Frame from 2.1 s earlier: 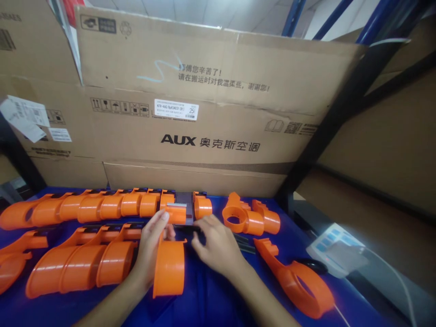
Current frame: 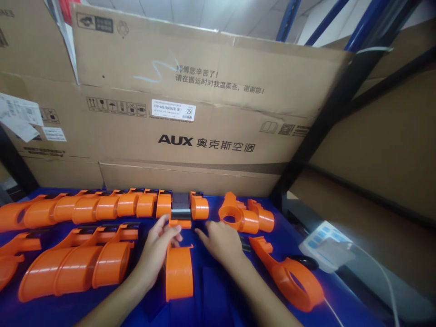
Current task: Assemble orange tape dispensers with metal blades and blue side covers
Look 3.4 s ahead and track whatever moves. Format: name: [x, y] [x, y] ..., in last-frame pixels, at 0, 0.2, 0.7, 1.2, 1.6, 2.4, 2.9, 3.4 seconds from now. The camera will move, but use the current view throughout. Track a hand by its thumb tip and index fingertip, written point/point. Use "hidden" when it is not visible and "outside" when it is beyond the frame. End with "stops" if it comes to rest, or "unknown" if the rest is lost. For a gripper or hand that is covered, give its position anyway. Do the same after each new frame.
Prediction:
blue side cover: [206, 225] [206, 224] [206, 222] [198, 221] [195, 224] [193, 226] stops
left hand: [181, 223]/[179, 223] [181, 223]/[180, 222] [183, 222]/[182, 218] stops
right hand: [199, 227]/[208, 231] [201, 234]/[205, 231] [197, 219]/[198, 223] [201, 217]/[192, 214] [193, 223]/[197, 221] [190, 226]/[198, 234] [191, 227]/[198, 235] [189, 230]/[198, 236]

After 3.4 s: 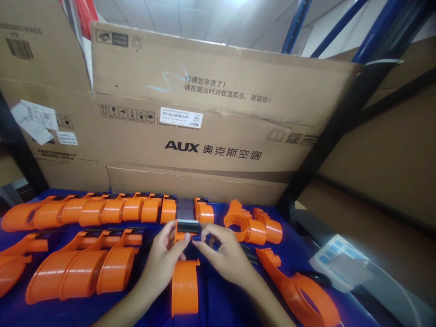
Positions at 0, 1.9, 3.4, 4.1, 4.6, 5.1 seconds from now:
orange tape dispenser: [185, 278] [169, 278] [197, 259] [199, 252] [184, 269] [190, 259]
blue side cover: [198, 236] [164, 218] [180, 227] [177, 225] [172, 230] [174, 231]
translucent blue plastic flap: hidden hidden [197, 218] [197, 222] [190, 238] [192, 232]
left hand: [191, 233]/[189, 225] [162, 216]/[187, 215] [182, 229]/[181, 213] [181, 227]/[176, 211] [175, 226]/[174, 217] [175, 228]/[172, 212]
right hand: [194, 238]/[203, 245] [175, 291]/[175, 301] [206, 223]/[205, 216] [206, 231]/[205, 222] [195, 257]/[194, 234] [197, 248]/[194, 224]

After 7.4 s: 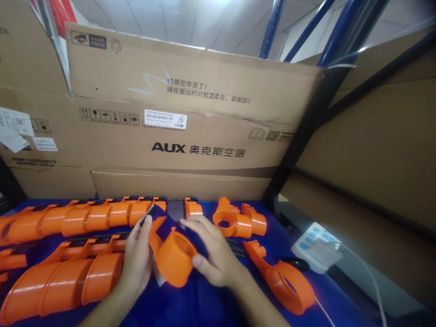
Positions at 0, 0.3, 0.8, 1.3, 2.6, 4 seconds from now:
orange tape dispenser: [172, 252] [177, 234] [227, 199] [212, 209] stops
orange tape dispenser: [225, 216] [225, 216] [225, 216] [225, 216] [229, 216] [185, 235]
left hand: [152, 216]/[156, 213] [150, 214]/[160, 214] [164, 223]/[165, 224] [169, 226]/[172, 228] [171, 228]/[173, 230] [172, 229]/[167, 210]
right hand: [189, 262]/[181, 225] [187, 253]/[189, 217] [226, 199]/[236, 191] [210, 208]/[218, 196] [222, 229]/[226, 207] [186, 259]/[182, 222]

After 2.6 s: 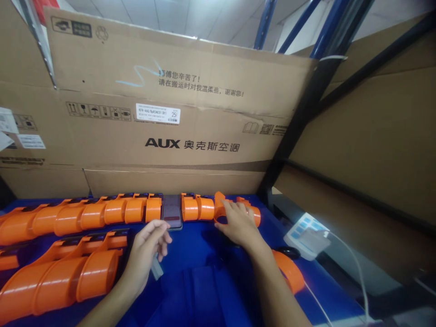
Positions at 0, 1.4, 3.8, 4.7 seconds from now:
orange tape dispenser: [223, 209] [175, 228] hidden [153, 266]
metal blade: hidden hidden [184, 242] [189, 214]
left hand: [166, 223]/[169, 225] [167, 224]/[162, 206] unknown
right hand: [218, 222]/[221, 201] [181, 252]/[176, 217] [184, 243]/[181, 243] [189, 217]/[188, 221]

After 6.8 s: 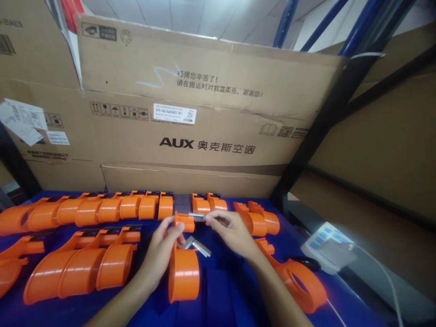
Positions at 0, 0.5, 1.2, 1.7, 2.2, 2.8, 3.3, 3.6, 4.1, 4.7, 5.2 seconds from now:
orange tape dispenser: [184, 266] [179, 266] [183, 271] [157, 254] [164, 260] [174, 278] [177, 277] [188, 275] [190, 277] [182, 275] [182, 275]
metal blade: [197, 216] [198, 216] [190, 220] [166, 205] [174, 208] [188, 219] [187, 217] [186, 217] hidden hidden hidden
black plastic blade guard: hidden hidden hidden hidden hidden hidden [207, 225] [205, 213] [191, 223] [184, 223] [184, 223]
left hand: [182, 222]/[182, 221] [181, 221]/[182, 226] [186, 227]/[186, 241] [163, 210]/[163, 220] [166, 212]/[165, 226] [183, 226]/[183, 234] [182, 227]/[183, 230] [186, 229]/[187, 224] [191, 233]/[189, 224] [185, 237]/[184, 228] [185, 237]/[184, 229]
right hand: [205, 216]/[206, 221] [207, 215]/[207, 221] [200, 233]/[196, 233] [216, 218]/[218, 228] [194, 240]/[190, 236] [188, 250]/[187, 252] [202, 224]/[202, 227] [209, 217]/[209, 209] [197, 227]/[194, 222] [209, 234]/[206, 232] [210, 239]/[213, 237]

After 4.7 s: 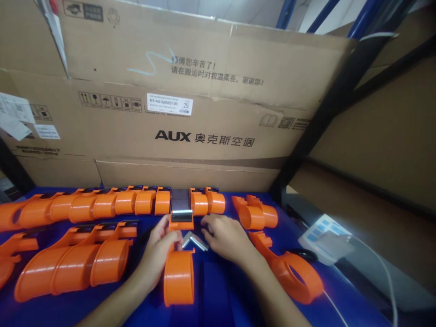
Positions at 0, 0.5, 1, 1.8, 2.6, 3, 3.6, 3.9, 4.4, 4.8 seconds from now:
blue side cover: hidden [210, 232] hidden hidden [204, 216] [196, 218] [199, 226] [197, 226] stops
left hand: [183, 232]/[182, 222] [183, 231]/[182, 223] [184, 227]/[182, 222] [185, 227]/[183, 222] [184, 222]/[182, 222] [182, 222]/[180, 220] [187, 224]/[185, 222] stops
right hand: [207, 227]/[204, 226] [208, 233]/[212, 231] [203, 235]/[203, 228] [203, 234]/[202, 228] [200, 214]/[201, 210] [194, 220]/[199, 218] [198, 229]/[205, 236] [197, 228]/[204, 236] [195, 230]/[202, 237] [194, 230]/[203, 238]

